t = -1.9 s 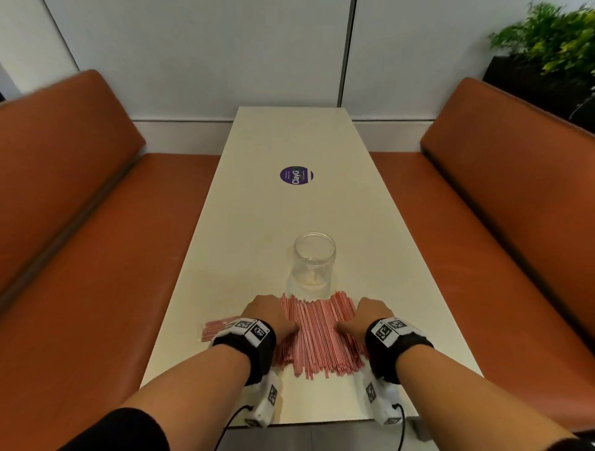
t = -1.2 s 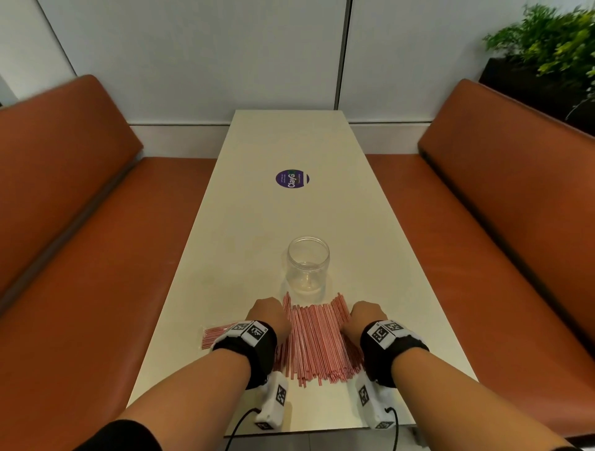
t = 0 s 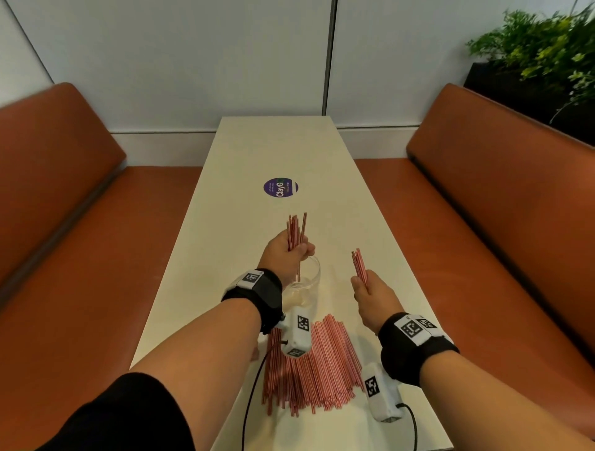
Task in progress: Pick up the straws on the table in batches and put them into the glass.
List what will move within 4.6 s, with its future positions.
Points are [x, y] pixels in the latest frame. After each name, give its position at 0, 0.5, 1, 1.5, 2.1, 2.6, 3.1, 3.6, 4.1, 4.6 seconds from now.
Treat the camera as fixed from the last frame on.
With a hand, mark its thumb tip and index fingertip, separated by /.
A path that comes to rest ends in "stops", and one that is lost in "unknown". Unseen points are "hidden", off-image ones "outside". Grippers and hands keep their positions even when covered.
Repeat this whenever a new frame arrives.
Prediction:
bunch of red straws: [296, 244] [296, 272] hidden hidden hidden hidden hidden hidden hidden hidden
bunch of red straws: [363, 275] [347, 254] [311, 235] [307, 251] hidden hidden hidden hidden hidden hidden
bunch of red straws: hidden hidden hidden hidden hidden hidden hidden hidden [291, 356] [270, 315]
bunch of red straws: hidden hidden hidden hidden hidden hidden hidden hidden [333, 351] [351, 302]
left hand: [301, 245]/[307, 242] [306, 264]/[275, 231] [302, 290]/[288, 253] [301, 290]/[289, 254] [306, 277]/[280, 245] [303, 286]/[282, 246] [286, 314]/[264, 316] [315, 345]/[291, 343] [298, 346]/[286, 344] [273, 311]/[278, 311]
right hand: [353, 276]/[355, 290] [338, 261]/[335, 268] [306, 232]/[297, 237] [302, 242]/[295, 243] [290, 264]/[310, 234] [309, 250]/[316, 248] [312, 298]/[339, 291] [310, 363]/[338, 338] [328, 347]/[336, 345] [350, 321]/[347, 318]

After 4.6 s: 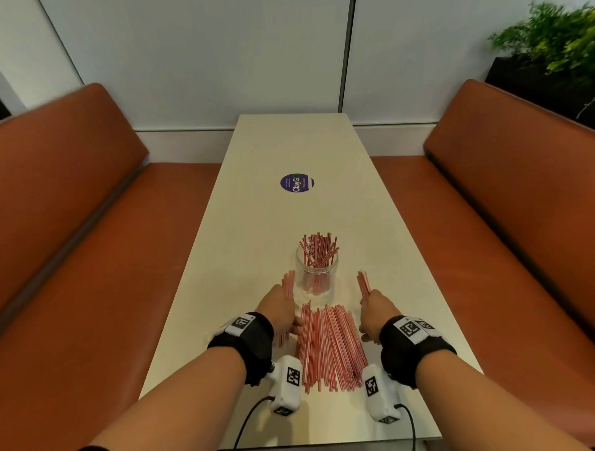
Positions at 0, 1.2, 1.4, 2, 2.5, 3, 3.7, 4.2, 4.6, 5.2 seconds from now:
bunch of red straws: [365, 293] [341, 223] [323, 225] hidden hidden hidden hidden hidden hidden hidden
bunch of red straws: hidden hidden hidden hidden hidden [303, 334] [283, 266] [313, 234] hidden hidden
bunch of red straws: hidden hidden hidden hidden hidden [346, 336] [369, 276] [370, 265] [372, 264] [373, 260]
left hand: [291, 298]/[295, 298] [317, 255]/[288, 226] [316, 279]/[300, 246] [311, 277]/[288, 245] [323, 334]/[298, 327] [313, 328]/[298, 331] [286, 259]/[297, 258] [319, 236]/[326, 234] [331, 253]/[302, 217] [332, 239]/[330, 223]
right hand: [364, 310]/[362, 308] [332, 224]/[328, 230] [315, 224]/[308, 225] [311, 220]/[313, 206] [329, 340]/[360, 328] [340, 336]/[352, 334] [364, 279]/[364, 289] [360, 258]/[355, 267] [364, 258]/[359, 268] [364, 255]/[359, 265]

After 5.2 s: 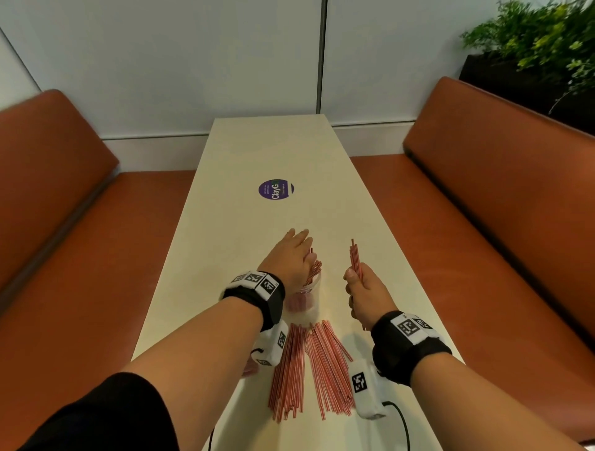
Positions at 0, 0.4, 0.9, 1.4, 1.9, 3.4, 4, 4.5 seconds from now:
bunch of red straws: [358, 273] [355, 277] [309, 236] [297, 267] hidden hidden hidden hidden
bunch of red straws: hidden hidden hidden hidden hidden [252, 273] [295, 266] hidden
bunch of red straws: hidden hidden hidden hidden hidden [353, 297] [356, 288] [346, 263]
left hand: [313, 252]/[310, 234] [320, 249]/[314, 248] [305, 305]/[292, 248] [304, 303]/[286, 241] [308, 356]/[288, 349] [249, 246]/[257, 262] [296, 243]/[299, 237] [313, 287]/[270, 243]
right hand: [348, 268]/[343, 280] [343, 264]/[339, 280] [301, 224]/[292, 234] [289, 233]/[283, 230] [304, 370]/[339, 332] [344, 292]/[345, 302] [342, 279]/[343, 291] [335, 251]/[330, 254]

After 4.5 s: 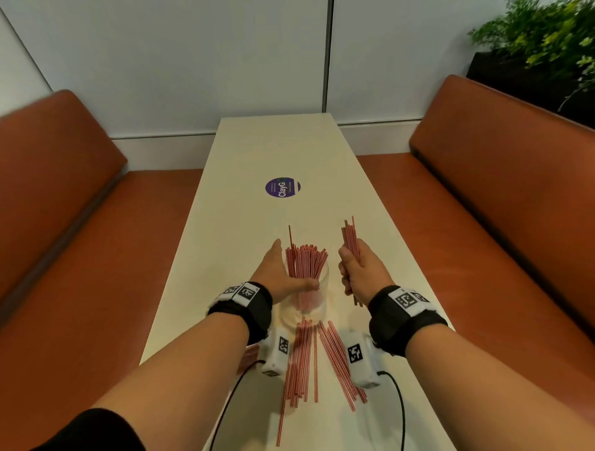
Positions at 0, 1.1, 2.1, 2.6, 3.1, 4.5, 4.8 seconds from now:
bunch of red straws: [353, 259] [313, 238] hidden hidden hidden hidden hidden
bunch of red straws: [299, 363] [299, 363] [299, 363] [299, 363] [303, 359] [319, 308] [294, 225]
bunch of red straws: [340, 364] [340, 364] [340, 364] [340, 364] [340, 364] [365, 310] [372, 292]
left hand: [320, 282]/[278, 240] [300, 251]/[299, 250] [296, 246]/[299, 226] [290, 252]/[285, 233] [317, 357]/[288, 357] [322, 322]/[330, 315] [300, 235]/[309, 229]
right hand: [342, 246]/[337, 250] [303, 227]/[300, 240] [309, 252]/[310, 235] [309, 248]/[313, 231] [323, 366]/[351, 332] [363, 312]/[366, 319] [369, 293]/[369, 304]

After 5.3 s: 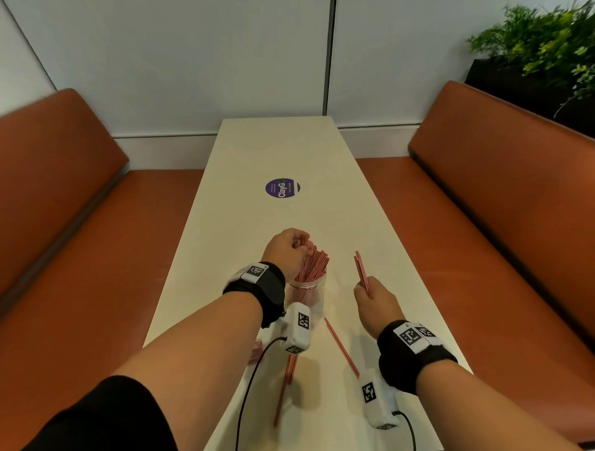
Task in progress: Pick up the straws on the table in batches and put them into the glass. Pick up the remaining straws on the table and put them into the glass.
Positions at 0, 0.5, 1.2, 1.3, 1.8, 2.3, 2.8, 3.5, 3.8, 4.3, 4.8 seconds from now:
bunch of red straws: [365, 282] [361, 277] [348, 240] [337, 222] [305, 241] hidden hidden hidden hidden hidden hidden
small bunch of red straws: [290, 370] [290, 370] [290, 370] [290, 370] [290, 370] [290, 370] [290, 370] [300, 335] [317, 333] [318, 330] [314, 327]
left hand: [304, 248]/[311, 239] [334, 250]/[324, 221] [309, 260]/[288, 226] [305, 277]/[286, 237] [297, 287]/[283, 247] [303, 283]/[289, 240] [287, 296]/[282, 298] [286, 342]/[278, 346] [324, 348]/[303, 341] [301, 338]/[301, 338] [297, 336]/[297, 334]
right hand: [360, 285]/[357, 295] [355, 280]/[351, 288] [339, 245]/[331, 253] [329, 222]/[320, 228] [295, 244]/[287, 244] [297, 231]/[301, 213] [320, 263]/[327, 260] [347, 341]/[346, 343] [333, 343]/[324, 345] [331, 369]/[350, 318] [332, 362]/[352, 317]

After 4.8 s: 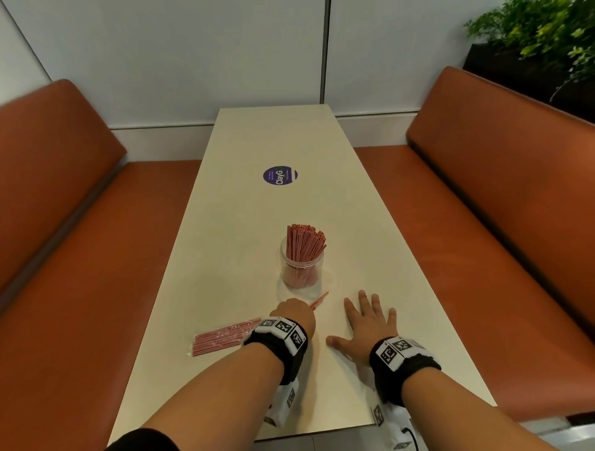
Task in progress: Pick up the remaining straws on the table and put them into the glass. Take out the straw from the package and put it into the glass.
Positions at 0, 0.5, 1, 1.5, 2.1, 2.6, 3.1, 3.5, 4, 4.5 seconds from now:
small bunch of red straws: [312, 307] [313, 305] [313, 316] [316, 316] [306, 272] [287, 230] [303, 240] hidden hidden hidden
plastic package of red straws: [227, 337] [227, 337] [227, 337] [227, 337] [227, 337] [227, 337] [227, 337] [227, 337] [229, 330] [226, 245]
left hand: [296, 315]/[295, 314] [300, 312]/[298, 311] [298, 317]/[299, 312] [304, 317]/[300, 311] [306, 251]/[312, 254] [289, 217]/[298, 229] [307, 237]/[304, 232] [273, 255]/[266, 251] [234, 335]/[226, 334] [258, 242]/[259, 248]
right hand: [329, 338]/[348, 296] [328, 322]/[343, 294] [319, 313]/[315, 308] [332, 307]/[332, 304] [296, 295]/[295, 303] [303, 263]/[316, 279] [288, 268]/[305, 232] [276, 249]/[297, 201] [275, 261]/[284, 220] [265, 233]/[273, 228]

